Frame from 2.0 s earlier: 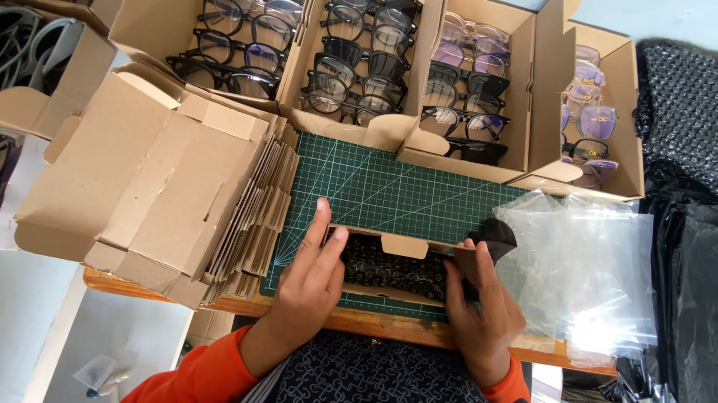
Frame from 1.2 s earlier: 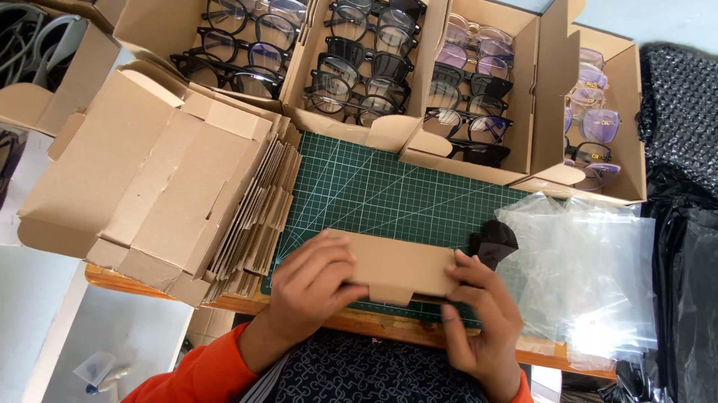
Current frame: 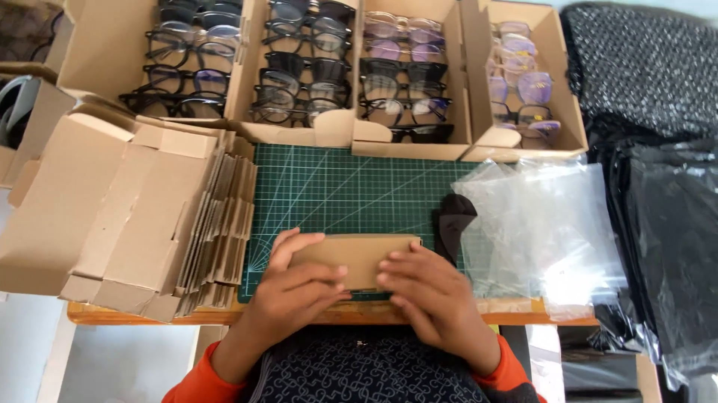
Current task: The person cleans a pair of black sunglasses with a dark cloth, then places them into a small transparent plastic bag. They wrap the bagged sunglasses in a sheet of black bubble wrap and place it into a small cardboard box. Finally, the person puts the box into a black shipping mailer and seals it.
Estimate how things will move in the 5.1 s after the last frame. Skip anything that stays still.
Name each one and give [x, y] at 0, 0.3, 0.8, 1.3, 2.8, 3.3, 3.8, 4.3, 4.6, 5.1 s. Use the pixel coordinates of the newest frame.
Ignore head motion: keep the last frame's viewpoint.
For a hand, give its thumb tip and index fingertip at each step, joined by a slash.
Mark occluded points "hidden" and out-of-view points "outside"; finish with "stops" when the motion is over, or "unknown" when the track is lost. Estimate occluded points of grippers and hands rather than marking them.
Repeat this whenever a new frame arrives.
small brown cardboard box: [359, 263] [432, 332] [646, 322] [716, 389] [528, 301] [467, 300] hidden hidden hidden hidden
black plastic shipping mailer: [675, 249] [675, 249] [675, 249] [671, 248] [420, 184] [397, 224] [388, 248] [378, 223] [383, 234] [381, 233]
left hand: [349, 299]/[340, 294] [400, 363]/[405, 357] [641, 267]/[670, 246] [681, 345]/[663, 333] [497, 322]/[520, 298] [403, 287]/[404, 234] [408, 331]/[399, 261] [393, 305]/[384, 236] [375, 293]/[361, 232] [390, 290]/[378, 224]
right hand: [395, 296]/[382, 278] [471, 347]/[452, 280] [619, 378]/[587, 321] outside/[642, 368] [498, 301]/[529, 267] [465, 270]/[452, 274] [460, 295]/[438, 262] [418, 253]/[422, 223] [423, 261]/[424, 274] [442, 233]/[431, 216]

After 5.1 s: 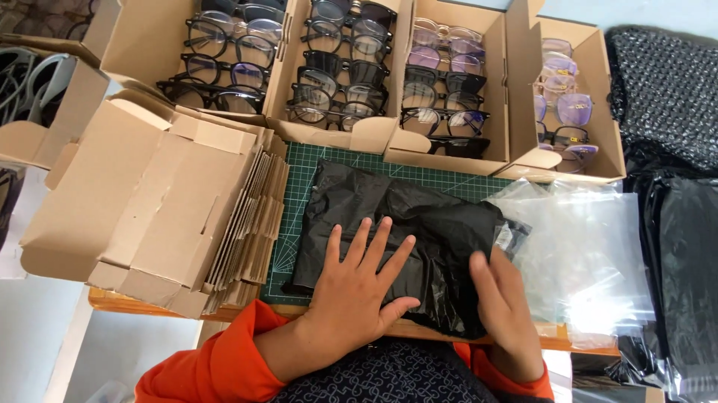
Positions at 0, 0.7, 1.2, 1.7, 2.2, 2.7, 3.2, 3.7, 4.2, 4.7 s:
black plastic shipping mailer: [406, 244] [424, 246] [415, 246] [416, 245] [410, 252] [402, 251] [405, 242] [411, 244] [426, 248] [422, 267]
left hand: [418, 305]/[413, 238] [409, 289]/[387, 208] [389, 317]/[381, 215] [352, 326]/[381, 259] [350, 321]/[368, 267] [349, 292]/[342, 254] [345, 213]/[312, 205] [391, 287]/[383, 210] [377, 287]/[377, 215] [396, 298]/[394, 223]
right hand: [482, 255]/[467, 235] [496, 263]/[532, 234] [460, 262]/[468, 216] [398, 310]/[389, 263] [422, 317]/[408, 272] [447, 291]/[441, 251] [463, 252]/[464, 254] [469, 258]/[482, 223] [547, 248]/[593, 221] [478, 266]/[462, 235]

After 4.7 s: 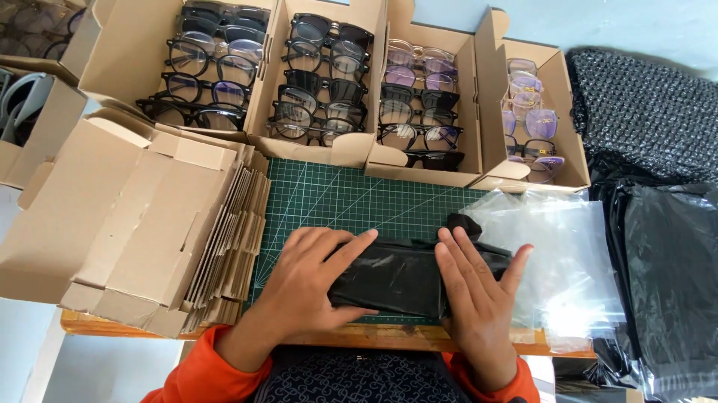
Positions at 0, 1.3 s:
black plastic shipping mailer: [402, 278] [539, 298]
left hand: [378, 309]/[373, 236] [430, 330]/[427, 244]
right hand: [456, 274]/[439, 245] [519, 338]/[550, 317]

